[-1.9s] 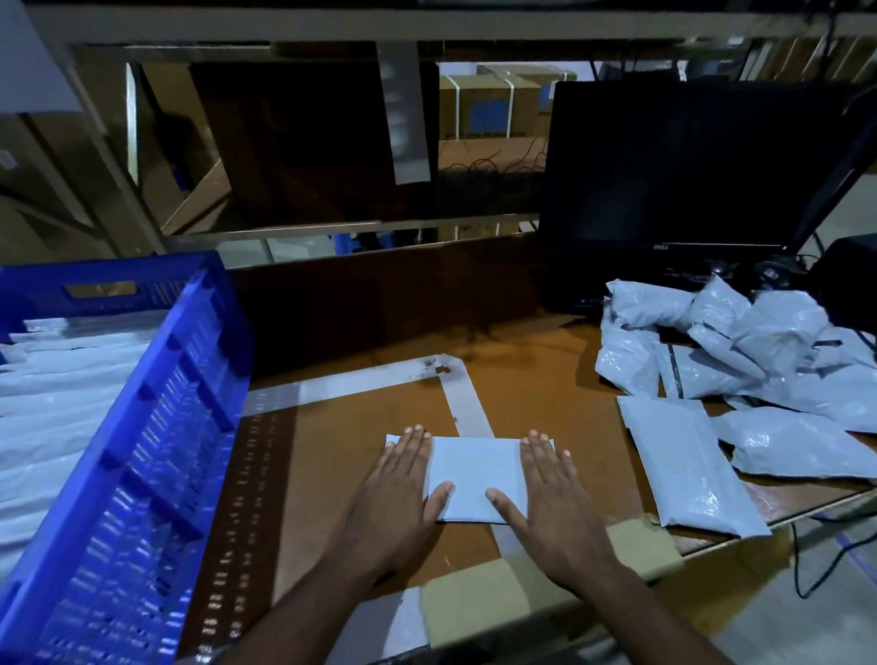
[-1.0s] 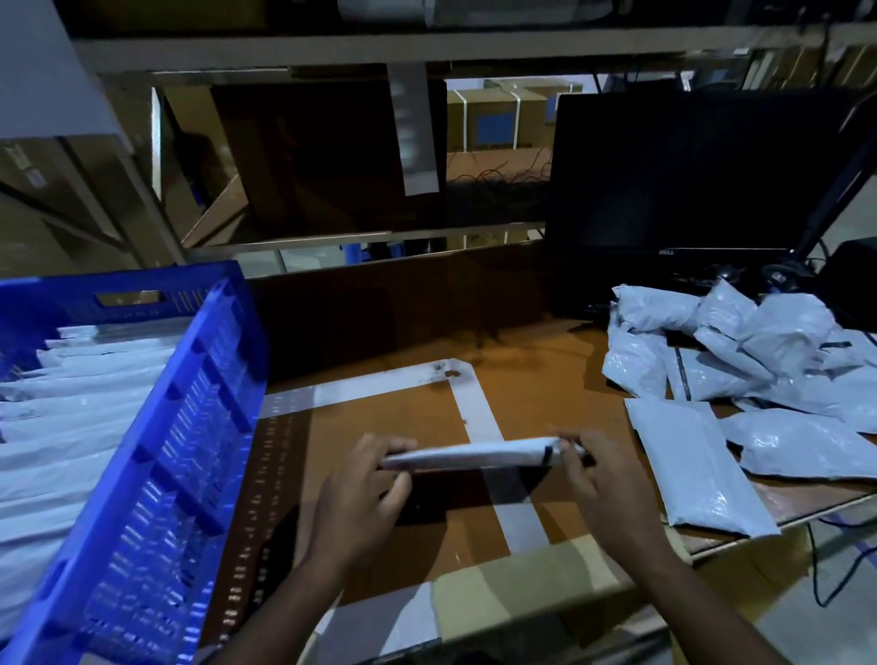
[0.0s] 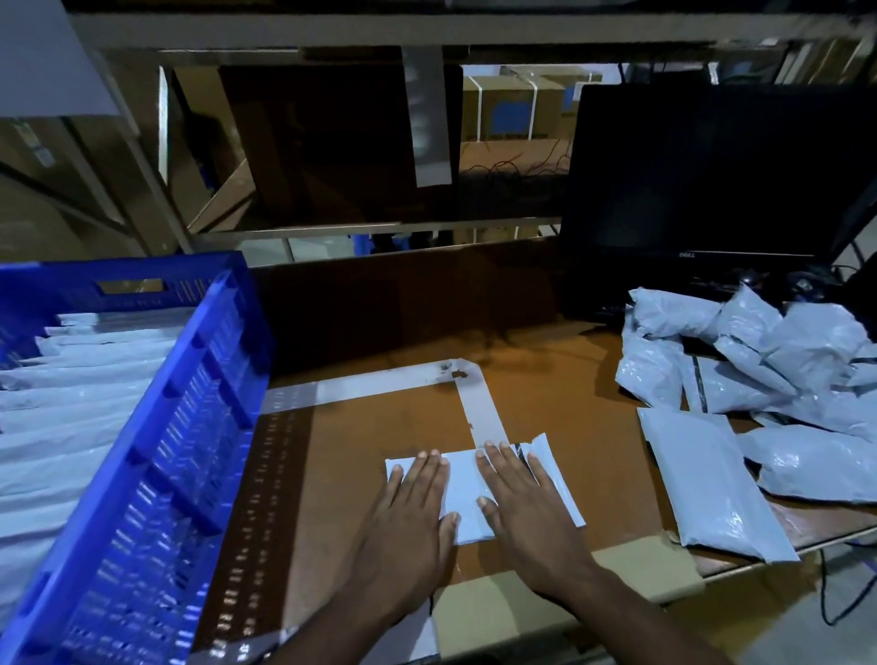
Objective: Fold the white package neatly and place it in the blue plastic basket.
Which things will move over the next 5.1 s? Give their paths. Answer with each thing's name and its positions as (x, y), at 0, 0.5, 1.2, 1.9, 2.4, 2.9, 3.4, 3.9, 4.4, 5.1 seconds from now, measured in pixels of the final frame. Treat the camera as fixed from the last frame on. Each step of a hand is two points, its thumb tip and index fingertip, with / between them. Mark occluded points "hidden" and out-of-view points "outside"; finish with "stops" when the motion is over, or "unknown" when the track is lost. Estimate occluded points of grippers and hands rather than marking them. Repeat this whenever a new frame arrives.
white plastic package with black stripe near one end: (480, 494) (473, 492) (478, 504) (475, 499) (479, 499) (477, 499) (476, 506) (468, 489) (361, 463) outside
left hand: (455, 508)/(443, 462) (458, 509)/(440, 449) (455, 521)/(461, 486) (458, 490)/(450, 455) (450, 499)/(425, 444) (435, 532)/(410, 465) (430, 556)/(420, 549) (410, 495)/(407, 495) (273, 440)/(286, 439) outside
right hand: (481, 494)/(482, 463) (486, 493)/(504, 436) (502, 499)/(485, 475) (486, 491)/(475, 451) (504, 494)/(523, 434) (540, 514)/(546, 464) (560, 546)/(552, 516) (539, 528)/(529, 501) (474, 414)/(473, 388) outside

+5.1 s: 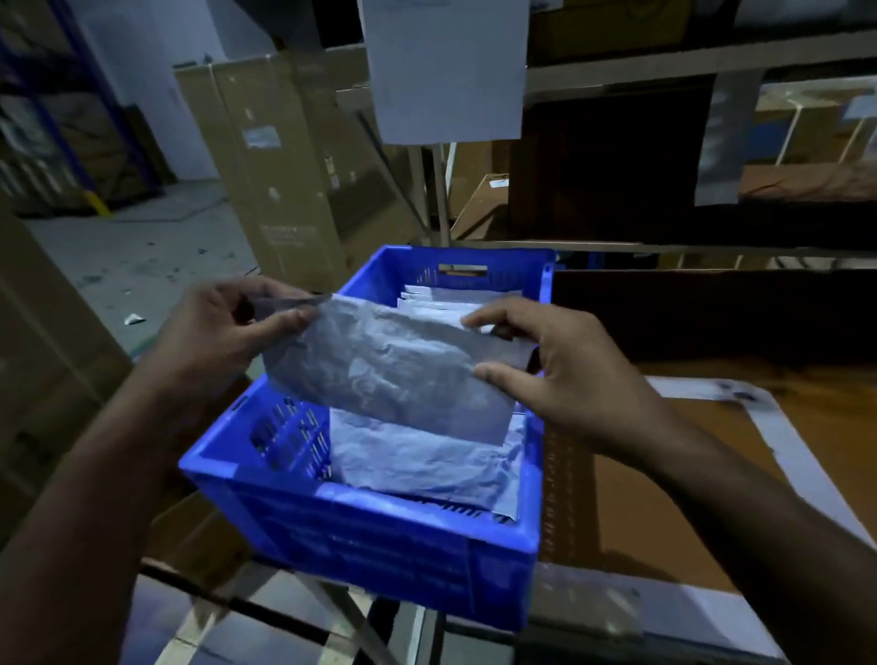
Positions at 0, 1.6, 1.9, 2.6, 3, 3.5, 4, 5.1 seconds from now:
white plastic package with black stripe near one end: (391, 367) (416, 465) (432, 445) (427, 445) (429, 438) (424, 454) stops
left hand: (314, 318)/(326, 307) (391, 484)/(374, 463) (375, 492)/(404, 470) (385, 456)/(404, 420) (391, 412)/(401, 411) (397, 450)/(396, 420) (493, 349)/(486, 333) outside

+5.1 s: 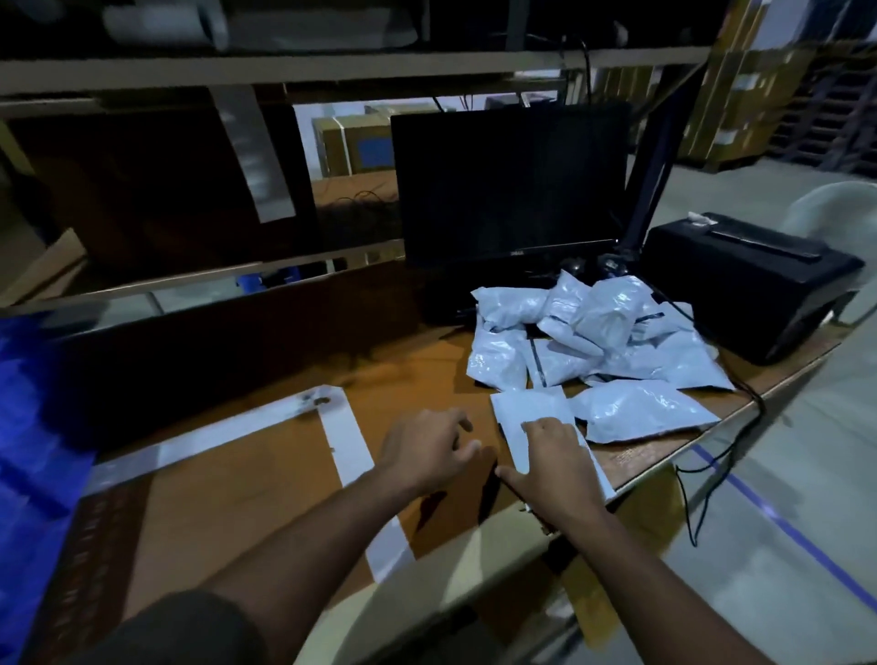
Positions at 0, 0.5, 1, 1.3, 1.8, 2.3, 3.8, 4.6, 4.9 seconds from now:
white plastic package with black center seam: (548, 439) (456, 469) (306, 507) (286, 515) (298, 517) (284, 523) (283, 537) (275, 537) (282, 539)
left hand: (484, 437)/(472, 420) (406, 498)/(420, 456) (290, 570)/(296, 539) (296, 528)/(301, 495) (317, 550)/(311, 511) (311, 538)/(312, 496) (290, 542)/(276, 487) (302, 555)/(312, 514) (306, 539)/(304, 492)
right hand: (496, 462)/(522, 427) (461, 518)/(431, 482) (364, 531)/(332, 521) (340, 509)/(332, 468) (343, 525)/(351, 495) (336, 525)/(337, 480) (364, 511)/(365, 466) (339, 516)/(329, 504) (335, 533)/(329, 501)

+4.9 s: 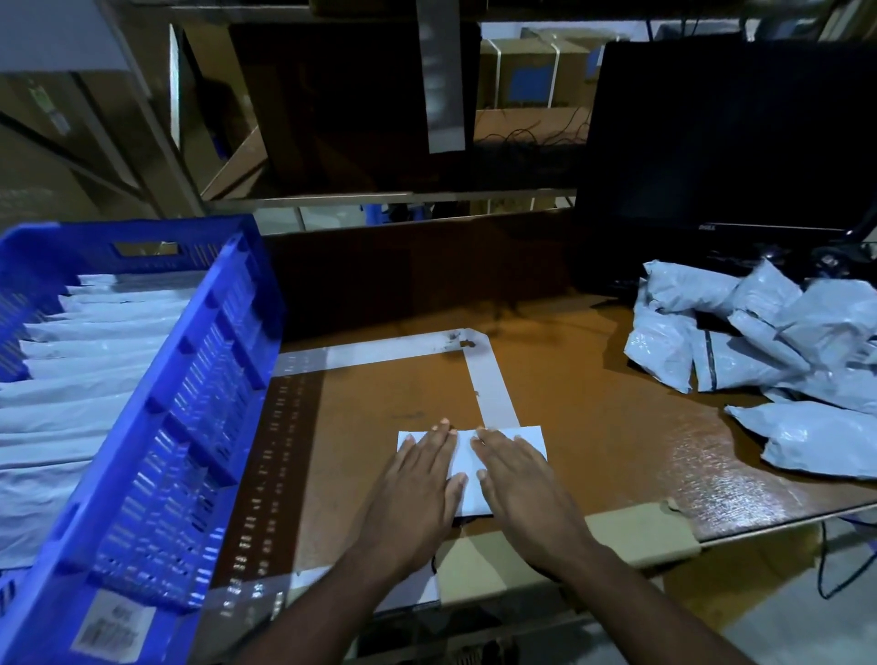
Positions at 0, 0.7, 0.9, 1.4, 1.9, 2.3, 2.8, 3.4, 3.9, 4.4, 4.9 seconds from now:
left hand: (462, 471)/(455, 427) (445, 494)/(415, 428) (449, 527)/(435, 459) (427, 439)/(396, 387) (459, 478)/(457, 428) (459, 479)/(457, 433) (464, 449)/(464, 409) (461, 472)/(444, 418) (459, 494)/(454, 439) (455, 483)/(455, 438) (454, 476)/(434, 420)
right hand: (482, 472)/(474, 441) (504, 499)/(515, 430) (520, 514)/(508, 467) (515, 409)/(526, 393) (485, 472)/(487, 447) (484, 482)/(483, 446) (481, 447)/(480, 411) (489, 472)/(507, 419) (494, 485)/(489, 435) (490, 473)/(487, 431) (488, 470)/(510, 415)

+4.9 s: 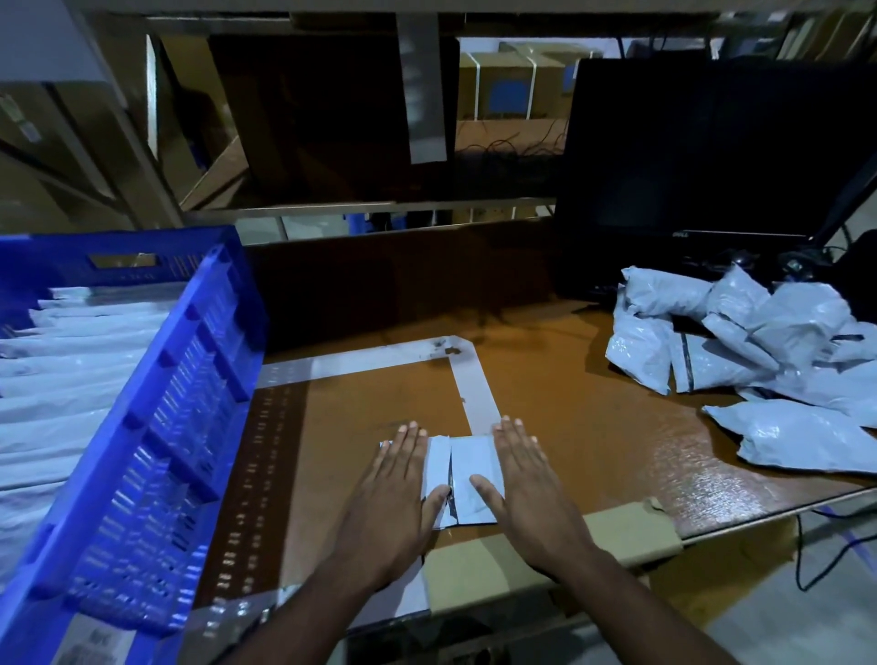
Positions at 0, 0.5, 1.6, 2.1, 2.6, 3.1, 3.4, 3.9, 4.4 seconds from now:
white plastic package with black center seam: (458, 480) (455, 483) (448, 481) (450, 482) (465, 484) (461, 487) (462, 481) (357, 463) outside
left hand: (442, 483)/(421, 428) (429, 513)/(408, 444) (439, 480)/(433, 432) (438, 486)/(433, 433) (412, 516)/(415, 466) (412, 525)/(412, 519) (419, 527)/(412, 497) (303, 406)/(307, 415) outside
right hand: (475, 475)/(497, 420) (500, 512)/(500, 454) (469, 475)/(466, 433) (467, 479)/(468, 430) (510, 535)/(511, 502) (515, 530)/(521, 540) (522, 504)/(523, 514) (448, 461)/(440, 443) (70, 411)/(67, 403)

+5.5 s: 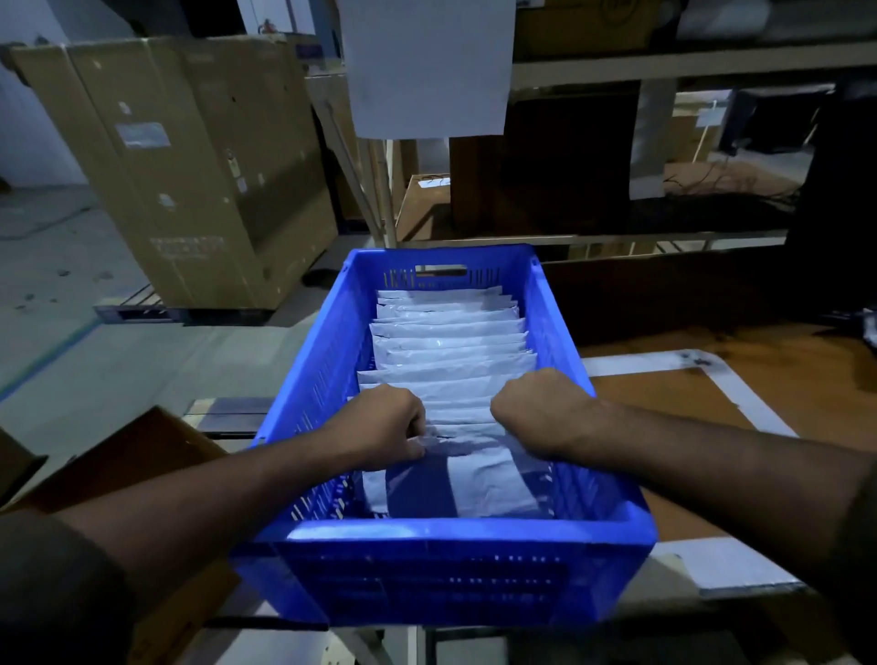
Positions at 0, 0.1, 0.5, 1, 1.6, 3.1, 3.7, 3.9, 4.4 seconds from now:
white plastic package with black center seam: (462, 474) (464, 469) (458, 474) (463, 441) (468, 446) (468, 453) (472, 460) (473, 461) (488, 464)
left hand: (425, 440)/(414, 439) (426, 431)/(417, 432) (436, 447)/(430, 422) (432, 500)/(451, 467) (438, 484)/(448, 455) (429, 456)/(430, 398) (437, 451)/(428, 395) (442, 452)/(431, 392) (578, 310)/(554, 280)
right hand: (529, 409)/(518, 415) (531, 398)/(517, 408) (501, 518)/(492, 513) (514, 508)/(496, 489) (509, 501)/(500, 471) (513, 443)/(505, 415) (510, 449)/(511, 407) (509, 450)/(511, 405) (605, 343)/(621, 327)

